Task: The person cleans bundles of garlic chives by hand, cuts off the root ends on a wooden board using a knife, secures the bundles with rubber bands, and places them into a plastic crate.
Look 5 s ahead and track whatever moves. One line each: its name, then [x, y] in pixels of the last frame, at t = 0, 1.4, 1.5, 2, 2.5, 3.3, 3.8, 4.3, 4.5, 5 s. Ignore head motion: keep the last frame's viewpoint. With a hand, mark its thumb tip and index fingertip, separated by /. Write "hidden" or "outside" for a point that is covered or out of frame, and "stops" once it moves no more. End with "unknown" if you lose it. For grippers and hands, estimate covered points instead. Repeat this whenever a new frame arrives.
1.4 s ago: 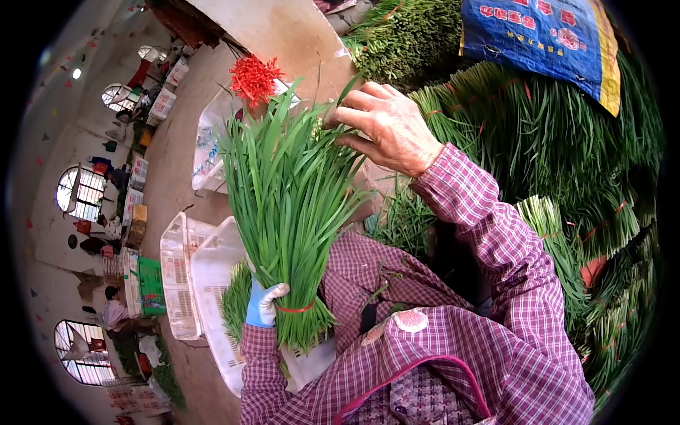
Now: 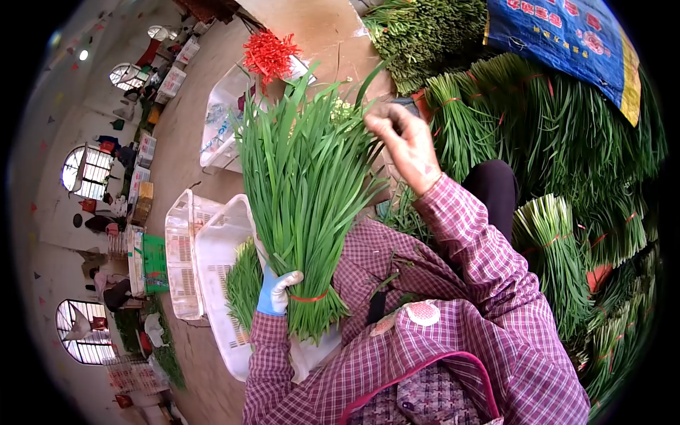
bundle of garlic chives with red tie: [303, 210] [305, 215] [305, 216] [306, 214] [306, 222] [305, 228] [310, 232] [307, 228] stops
left hand: [291, 278]/[279, 246] [296, 279]/[280, 251] [293, 279]/[275, 251] [293, 280]/[268, 250] [294, 281]/[289, 254] [290, 279]/[275, 253] [289, 280]/[275, 255] [292, 283]/[291, 260] [288, 285]/[289, 273] [296, 286]/[277, 260]
right hand: [362, 131]/[368, 131] [353, 120]/[357, 126] [366, 112]/[370, 118] [363, 80]/[371, 73] [331, 212]/[335, 185] [337, 208]/[334, 190] [312, 195]/[317, 182] [334, 162]/[339, 155] [339, 150]/[341, 148] [326, 159]/[334, 138]

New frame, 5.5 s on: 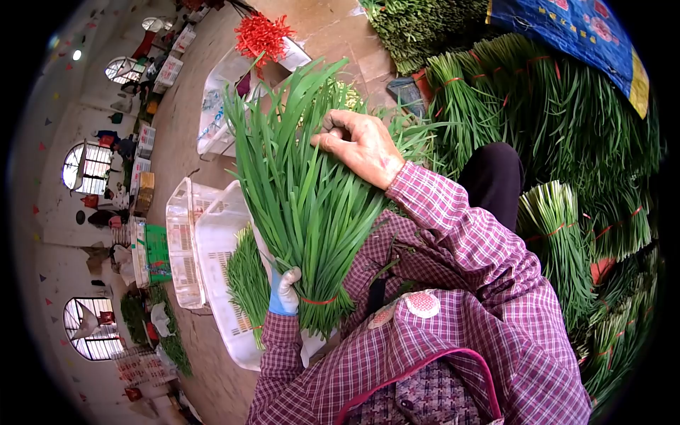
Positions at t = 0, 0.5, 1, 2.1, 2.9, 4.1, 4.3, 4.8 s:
bundle of garlic chives with red tie: [308, 207] [298, 214] [288, 212] [297, 183] [263, 205] [291, 186] [291, 187] [295, 181]
knife with wooden handle: hidden [320, 147] [320, 147] [320, 147] [320, 147] hidden hidden [312, 76]
left hand: [293, 273]/[275, 246] [279, 273]/[284, 254] [262, 263]/[271, 247] [261, 255]/[219, 219] [248, 173]/[249, 145] [268, 134]/[275, 134] [269, 137]/[272, 134] [274, 145]/[274, 140]
right hand: [319, 144]/[331, 139] [345, 204]/[347, 181] [386, 146]/[393, 131] [296, 197]/[305, 167] [261, 203]/[275, 178] [334, 166]/[335, 141] [338, 164]/[337, 140] [354, 92]/[356, 74]

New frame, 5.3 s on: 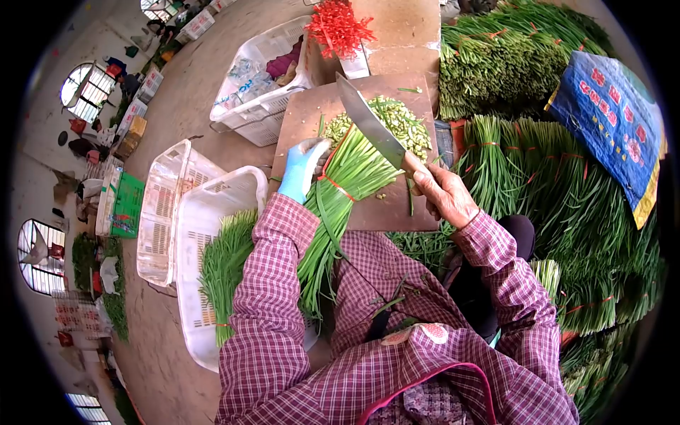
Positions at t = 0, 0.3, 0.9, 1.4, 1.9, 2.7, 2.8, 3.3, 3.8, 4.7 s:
bundle of garlic chives with red tie: [337, 198] [336, 198] [334, 199] [333, 199] [337, 198] [316, 196] stops
knife with wooden handle: [387, 143] [394, 144] [395, 147] [395, 147] [396, 146] [433, 138] [429, 147] [422, 162] stops
left hand: [327, 145]/[325, 142] [330, 151]/[331, 154] [326, 164]/[327, 164] [309, 165]/[305, 159] [333, 133]/[328, 128] [389, 183]/[354, 131] [388, 181]/[356, 134] [387, 179]/[357, 137] [389, 183]/[355, 136] [386, 180]/[361, 143]
right hand: [418, 174]/[414, 169] [423, 171]/[416, 175] [424, 172]/[417, 176] [422, 172]/[416, 175] [423, 173]/[416, 174] [446, 189]/[454, 178] [446, 193]/[453, 181] [442, 202]/[450, 192] [446, 197]/[454, 189] [446, 198]/[457, 188]

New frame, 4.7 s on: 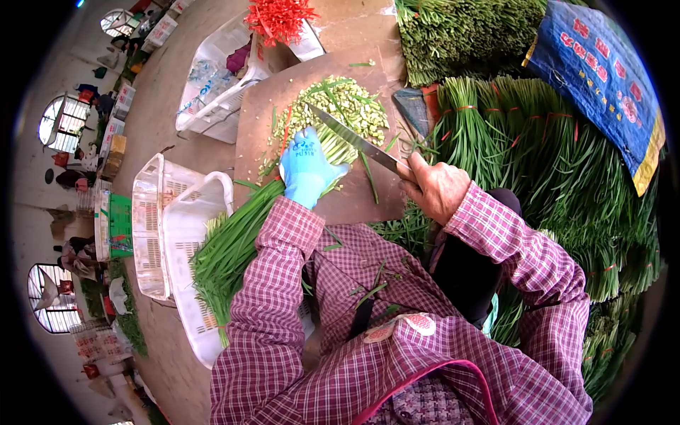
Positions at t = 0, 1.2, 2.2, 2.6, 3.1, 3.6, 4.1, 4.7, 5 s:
bundle of garlic chives with red tie: [273, 197] [274, 195] [260, 226] [229, 206] [222, 213] [226, 211] [227, 218] [226, 237] [231, 242]
knife with wooden handle: [370, 150] [356, 129] [320, 122] stops
left hand: [342, 168]/[310, 133] [345, 167]/[312, 131] [260, 234]/[300, 198] [203, 224]/[222, 188] [198, 219]/[220, 185] [195, 237]/[210, 195] [200, 250]/[206, 205] [208, 250]/[220, 205] [210, 249]/[222, 205]
right hand: [404, 184]/[417, 171] [365, 155]/[376, 146] [291, 206]/[251, 194] [333, 216]/[293, 206] [378, 189]/[371, 169] [331, 254]/[314, 226] [332, 270]/[301, 260] [370, 250]/[368, 238] [350, 240]/[362, 228]

